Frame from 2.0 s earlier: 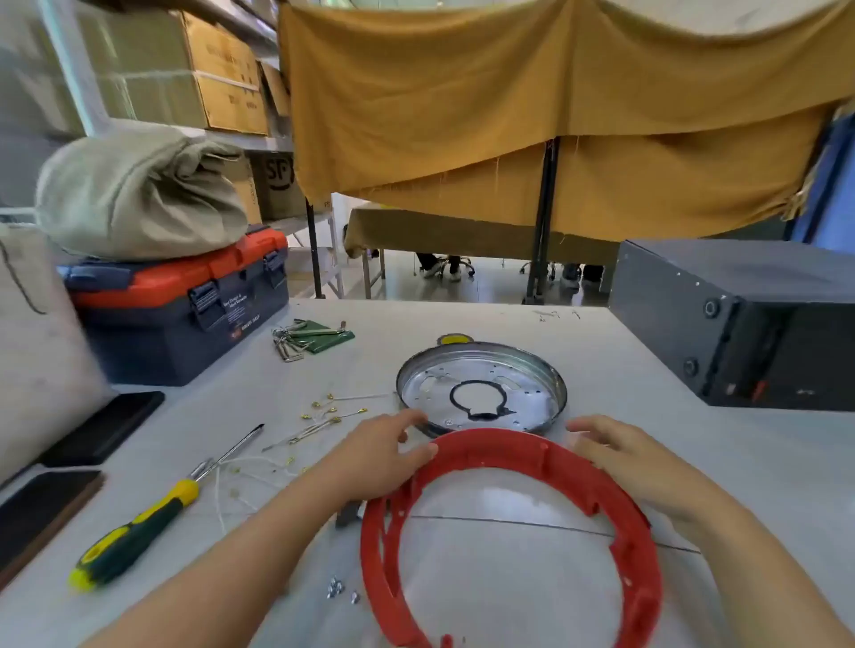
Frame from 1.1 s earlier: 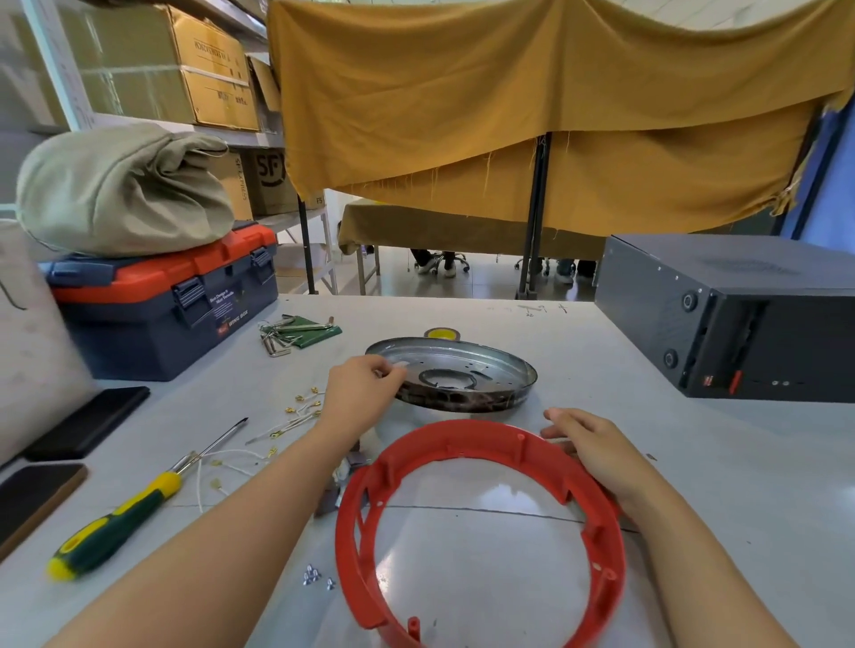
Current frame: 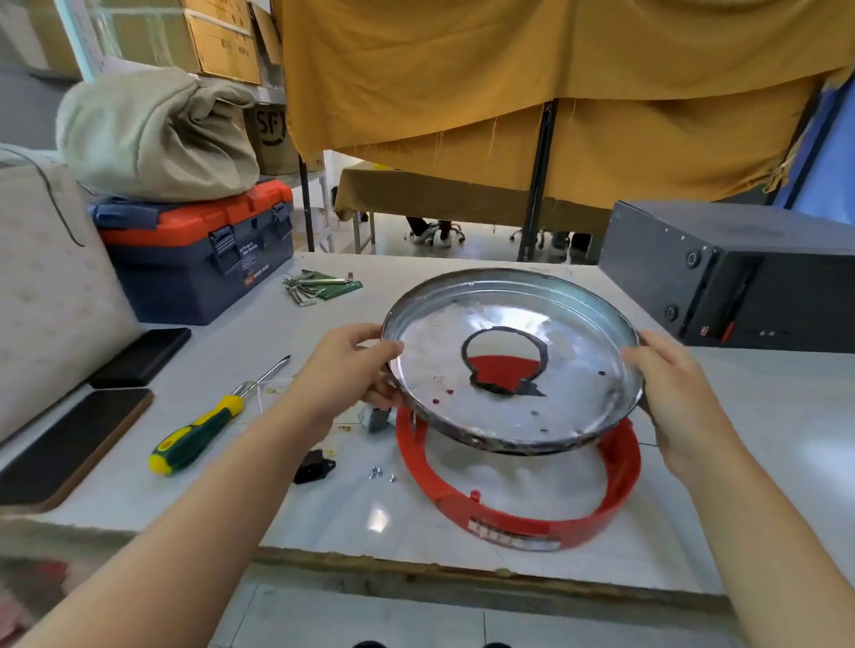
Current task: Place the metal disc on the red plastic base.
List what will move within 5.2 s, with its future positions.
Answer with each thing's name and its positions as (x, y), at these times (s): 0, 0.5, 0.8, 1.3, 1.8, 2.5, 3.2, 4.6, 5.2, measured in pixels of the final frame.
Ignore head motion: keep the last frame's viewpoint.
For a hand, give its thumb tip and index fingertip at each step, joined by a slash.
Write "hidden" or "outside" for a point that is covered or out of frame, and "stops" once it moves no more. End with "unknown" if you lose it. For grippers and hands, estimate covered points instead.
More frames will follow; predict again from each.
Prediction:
round perforated metal disc: (510, 361) (521, 419) (527, 425) (533, 383) (540, 369) (537, 366) (524, 361) (525, 393) (539, 424)
red plastic ring base: (518, 461) (518, 461) (518, 461) (526, 401) (526, 376) (531, 373) (520, 369) (521, 405) (538, 468)
left hand: (398, 347)/(407, 339) (395, 400)/(395, 404) (406, 396)/(400, 404) (413, 358)/(420, 352) (421, 362)/(420, 350) (417, 336)/(416, 308) (396, 338)/(413, 357) (403, 367)/(410, 377) (425, 381)/(424, 379)
right hand: (618, 359)/(595, 348) (623, 405)/(602, 382) (626, 419)/(603, 386) (632, 394)/(627, 346) (641, 396)/(647, 342) (651, 339)/(646, 307) (632, 350)/(632, 317) (629, 383)/(606, 352) (636, 427)/(628, 399)

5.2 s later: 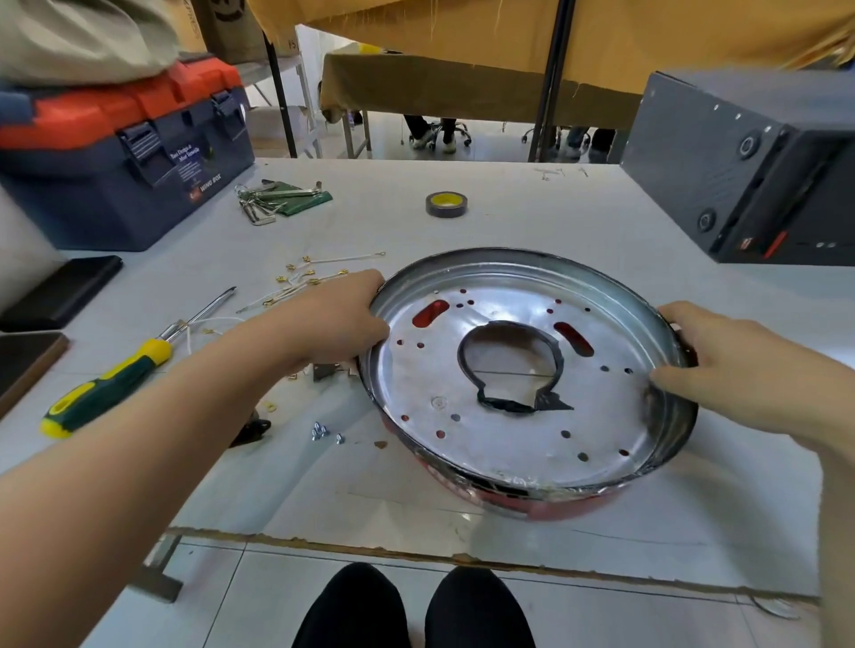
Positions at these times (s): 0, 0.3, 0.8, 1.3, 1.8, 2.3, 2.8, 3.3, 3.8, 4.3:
left hand: (384, 320)/(384, 317) (380, 320)/(383, 305) (373, 309)/(377, 314) (374, 311)/(375, 322) (374, 311)/(371, 324) (374, 312)/(375, 327) (373, 310)/(378, 326) (373, 308)/(375, 325) (323, 418)/(340, 410) (304, 410)/(328, 399)
right hand: (647, 374)/(640, 338) (589, 340)/(593, 250) (477, 412)/(469, 385) (485, 404)/(473, 391) (496, 382)/(473, 388) (487, 397)/(475, 391) (482, 395)/(481, 390) (480, 396)/(480, 387) (475, 388)/(468, 390) (463, 365)/(446, 372)

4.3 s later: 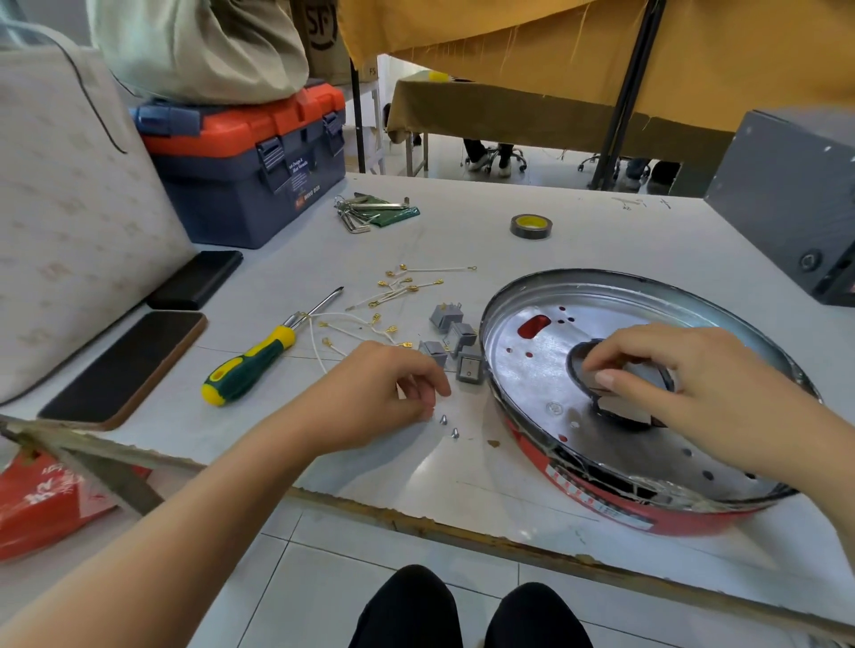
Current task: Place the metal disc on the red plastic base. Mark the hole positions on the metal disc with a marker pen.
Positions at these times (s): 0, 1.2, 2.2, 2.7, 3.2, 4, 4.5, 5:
slim silver precision screwdriver: hidden hidden hidden (451, 272) (519, 284) (524, 299) stops
small silver screw: (427, 406) (397, 300) (454, 303) (555, 340) (554, 406) (563, 433) stops
left hand: (425, 403)/(449, 396) (385, 297)/(392, 281) (289, 316)/(276, 324) (464, 278)/(494, 294) (562, 357)/(562, 304) (554, 374)/(568, 319) (556, 369)/(565, 318) (570, 372)/(569, 319)
right hand: (595, 376)/(579, 380) (391, 293)/(390, 297) (456, 298)/(443, 305) (556, 341)/(551, 336) (558, 402)/(559, 403) (559, 426)/(558, 430) (555, 435)/(558, 439) (552, 433)/(552, 433)

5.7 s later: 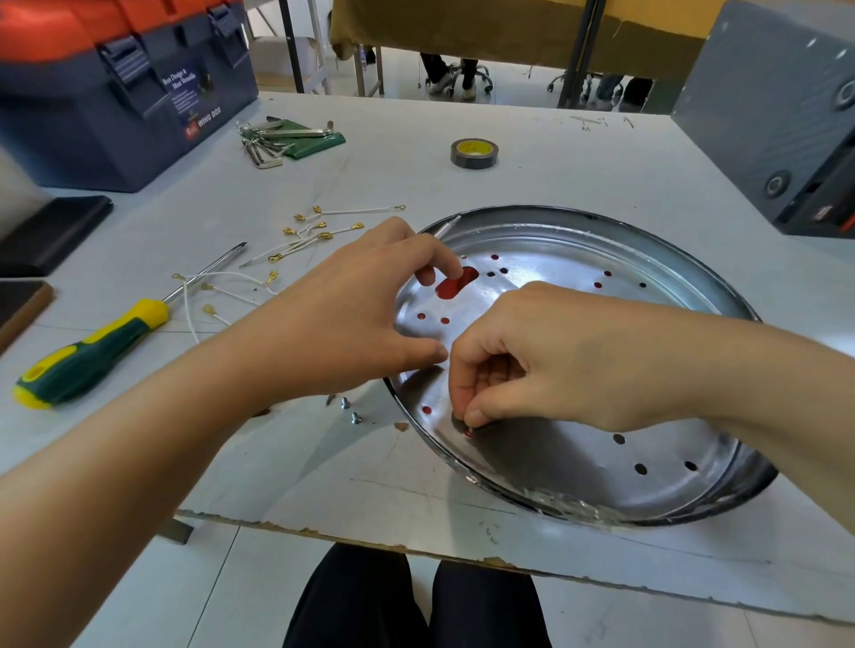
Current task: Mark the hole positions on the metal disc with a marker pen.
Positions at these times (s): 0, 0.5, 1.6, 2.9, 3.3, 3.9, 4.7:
slim silver precision screwdriver: (423, 249) (423, 248) (426, 251) (511, 336) (512, 339) (491, 347) (479, 355)
left hand: (462, 344)/(478, 276) (465, 340)/(475, 272) (464, 328)/(477, 273) (442, 352)/(482, 355) (435, 351)/(476, 359) (434, 355)/(476, 366) (429, 347)/(458, 391)
right hand: (446, 421)/(456, 431) (448, 420)/(462, 434) (447, 427)/(461, 432) (499, 296)/(500, 324) (490, 310)/(497, 331) (460, 346)/(482, 357) (423, 366)/(481, 351)

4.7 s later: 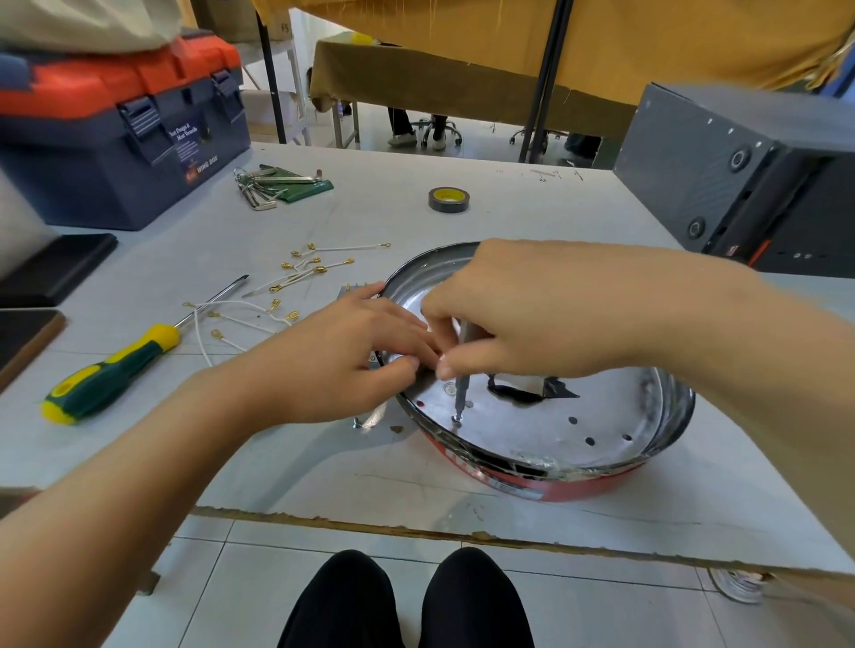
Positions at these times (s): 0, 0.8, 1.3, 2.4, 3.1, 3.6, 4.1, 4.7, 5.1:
slim silver precision screwdriver: (465, 353) (473, 355) (472, 355) (473, 360) (487, 365) (468, 359) (475, 356) (477, 316) (477, 343)
left hand: (422, 355)/(447, 388) (421, 358)/(455, 382) (419, 357)/(452, 372) (419, 356)/(446, 380) (426, 356)/(449, 376) (421, 355)/(443, 383) (421, 357)/(450, 374) (303, 294)/(320, 293) (153, 323)/(158, 317)
right hand: (422, 364)/(467, 348) (428, 369)/(489, 348) (430, 367)/(487, 355) (441, 367)/(473, 362) (448, 393)/(474, 377) (430, 385)/(459, 388) (438, 373)/(461, 372) (485, 331)/(486, 334) (447, 362)/(477, 378)

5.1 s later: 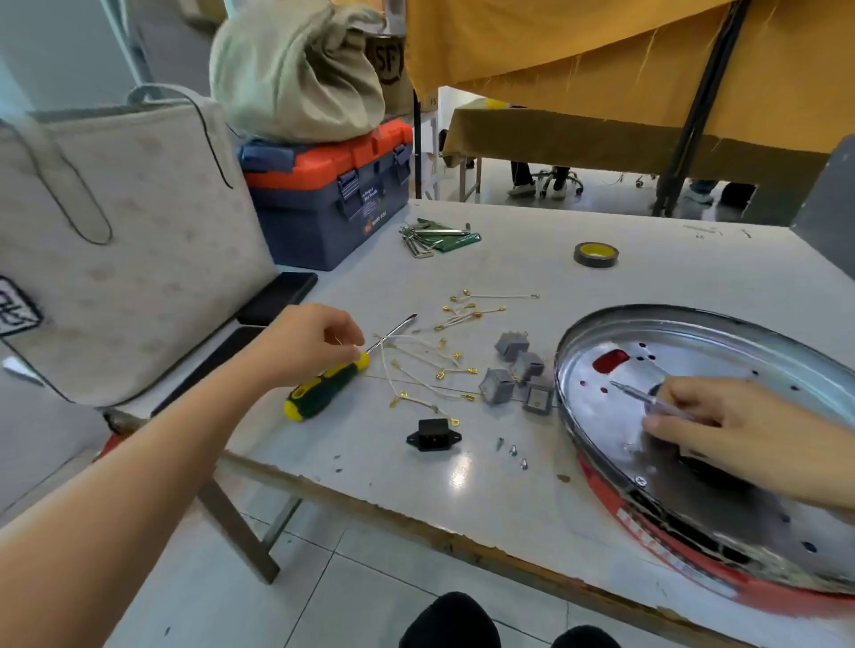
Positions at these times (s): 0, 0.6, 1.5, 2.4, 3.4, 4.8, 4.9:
round perforated metal disc: (721, 430) (721, 430) (721, 430) (721, 430) (748, 462) (775, 483) (776, 485)
red plastic ring base: (708, 508) (708, 508) (708, 508) (708, 508) (708, 508) (758, 527) (755, 527)
slim silver precision screwdriver: (663, 406) (665, 399) (699, 346) (684, 393) (698, 420) (717, 423) (717, 424)
small silver screw: (500, 442) (503, 439) (553, 357) (571, 367) hidden hidden hidden
left hand: (357, 349)/(360, 344) (504, 436)/(520, 440) (544, 343)/(552, 358) (567, 366)/(561, 390) (599, 379)/(576, 381) (615, 356)/(573, 375) (619, 353)/(574, 375)
right hand: (630, 420)/(659, 442) (637, 406)/(667, 436) (659, 348)/(689, 373) (663, 390)/(610, 394) (685, 418)/(609, 390) (685, 404)/(648, 401) (683, 405)/(646, 401)

